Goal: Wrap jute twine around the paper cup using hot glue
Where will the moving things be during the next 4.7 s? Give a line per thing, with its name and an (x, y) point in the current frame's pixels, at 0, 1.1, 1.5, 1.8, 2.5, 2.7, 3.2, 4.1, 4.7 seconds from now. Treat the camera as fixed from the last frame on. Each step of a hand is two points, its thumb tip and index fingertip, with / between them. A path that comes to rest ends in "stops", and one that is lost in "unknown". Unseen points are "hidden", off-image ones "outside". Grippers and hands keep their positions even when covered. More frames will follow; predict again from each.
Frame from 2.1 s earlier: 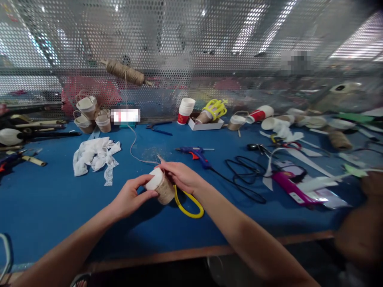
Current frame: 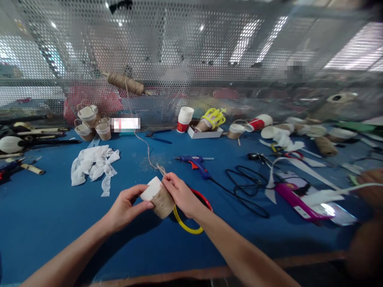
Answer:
twine-wrapped paper cup: (159, 198) (162, 188) (162, 188) (156, 194) (152, 197) (154, 196) (153, 201) (152, 206) (157, 198)
jute twine strand: (152, 163) (151, 164) (152, 164) (151, 164) (147, 167) stops
left hand: (153, 203)/(154, 194) (134, 177)/(135, 185) (139, 185)/(137, 183) (153, 200)/(150, 193) (153, 202)/(152, 199) (151, 203)/(154, 194) (150, 200)/(149, 203) (148, 201)/(148, 206) (147, 198)/(146, 201)
right hand: (162, 179)/(164, 185) (167, 171)/(168, 177) (169, 170)/(170, 177) (162, 180)/(162, 182) (159, 185)/(159, 186) (160, 182)/(162, 184) (159, 185)/(160, 187) (156, 190)/(156, 191) (161, 180)/(163, 184)

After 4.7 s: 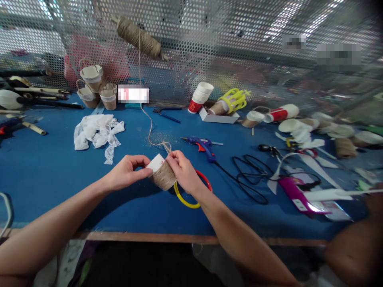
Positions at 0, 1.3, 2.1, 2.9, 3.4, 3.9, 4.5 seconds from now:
twine-wrapped paper cup: (162, 172) (158, 176) (155, 175) (159, 168) (158, 169) (157, 167) (156, 165)
blue hot glue gun: (203, 145) (203, 145) (203, 145) (202, 145) (205, 133) (190, 157) (189, 167)
jute twine strand: (154, 143) (154, 143) (152, 143) (148, 133) stops
left hand: (153, 170)/(151, 173) (153, 175)/(152, 177) (158, 176)/(157, 175) (157, 169)/(159, 171) (157, 168)/(157, 170) unknown
right hand: (168, 156)/(168, 160) (163, 162)/(164, 164) (160, 164)/(160, 165) (200, 142)/(201, 139) (201, 142)/(202, 140) (184, 165)/(188, 171) (182, 172)/(183, 176)

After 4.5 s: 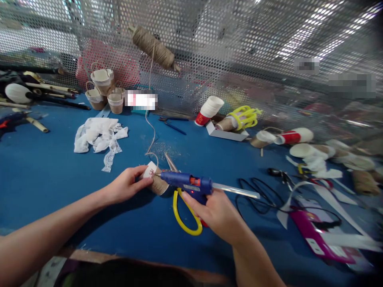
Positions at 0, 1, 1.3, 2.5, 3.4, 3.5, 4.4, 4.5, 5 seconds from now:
blue hot glue gun: (190, 185) (191, 187) (192, 187) (194, 184) (190, 188) (186, 190) (213, 159) (211, 157) (206, 160)
right hand: (183, 193)/(184, 197) (186, 194)/(184, 192) (186, 194)/(185, 194) (187, 193)/(192, 203) (183, 197)/(183, 198) (184, 197)/(180, 195) (205, 162)/(206, 165) (204, 160)/(204, 165) (204, 159)/(203, 158)

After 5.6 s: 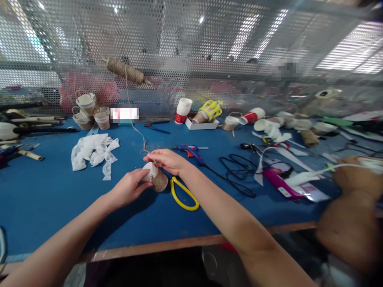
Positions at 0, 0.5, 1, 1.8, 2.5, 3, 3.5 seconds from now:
twine-wrapped paper cup: (156, 177) (159, 183) (159, 183) (158, 180) (153, 182) (156, 185) (152, 172)
jute twine strand: (144, 146) (165, 142) (157, 146) (158, 147) (151, 148) (151, 149) (145, 147)
left hand: (150, 182)/(149, 184) (152, 185)/(157, 179) (152, 186)/(157, 179) (154, 187)/(154, 179) (156, 181)/(153, 184) (155, 185)/(156, 187) (149, 177)/(150, 178)
right hand: (146, 155)/(147, 160) (166, 156)/(169, 160) (162, 163)/(165, 168) (160, 163)/(164, 172) (158, 170)/(160, 174) (158, 169)/(160, 173) (189, 152)/(194, 154)

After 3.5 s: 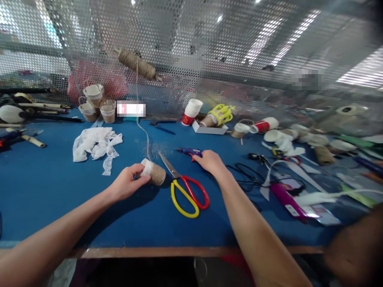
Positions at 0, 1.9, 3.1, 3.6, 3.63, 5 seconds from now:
blue hot glue gun: (193, 153) (184, 172) (181, 178) (184, 173) (184, 173) (187, 171)
right hand: (194, 155)/(198, 158) (178, 181)/(185, 191) (177, 182)/(177, 183) (179, 180)/(181, 184) (179, 180)/(181, 184) (181, 178)/(190, 189)

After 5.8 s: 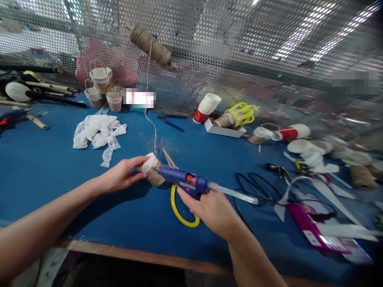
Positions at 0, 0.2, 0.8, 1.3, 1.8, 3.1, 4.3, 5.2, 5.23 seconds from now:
blue hot glue gun: (187, 181) (188, 181) (190, 178) (189, 170) (190, 170) (188, 178) (197, 158) (196, 153) (200, 156)
left hand: (147, 174)/(156, 160) (147, 174)/(155, 160) (148, 174)/(156, 161) (146, 174)/(153, 159) (146, 175)/(153, 159) (148, 174)/(156, 158) (147, 174)/(152, 164) (147, 175)/(149, 170) (147, 175)/(149, 170)
right hand: (181, 187)/(182, 191) (180, 187)/(181, 192) (181, 185)/(183, 190) (182, 178)/(191, 191) (182, 178)/(193, 194) (180, 185)/(182, 189) (186, 166)/(190, 173) (185, 148)/(184, 153) (179, 148)/(178, 155)

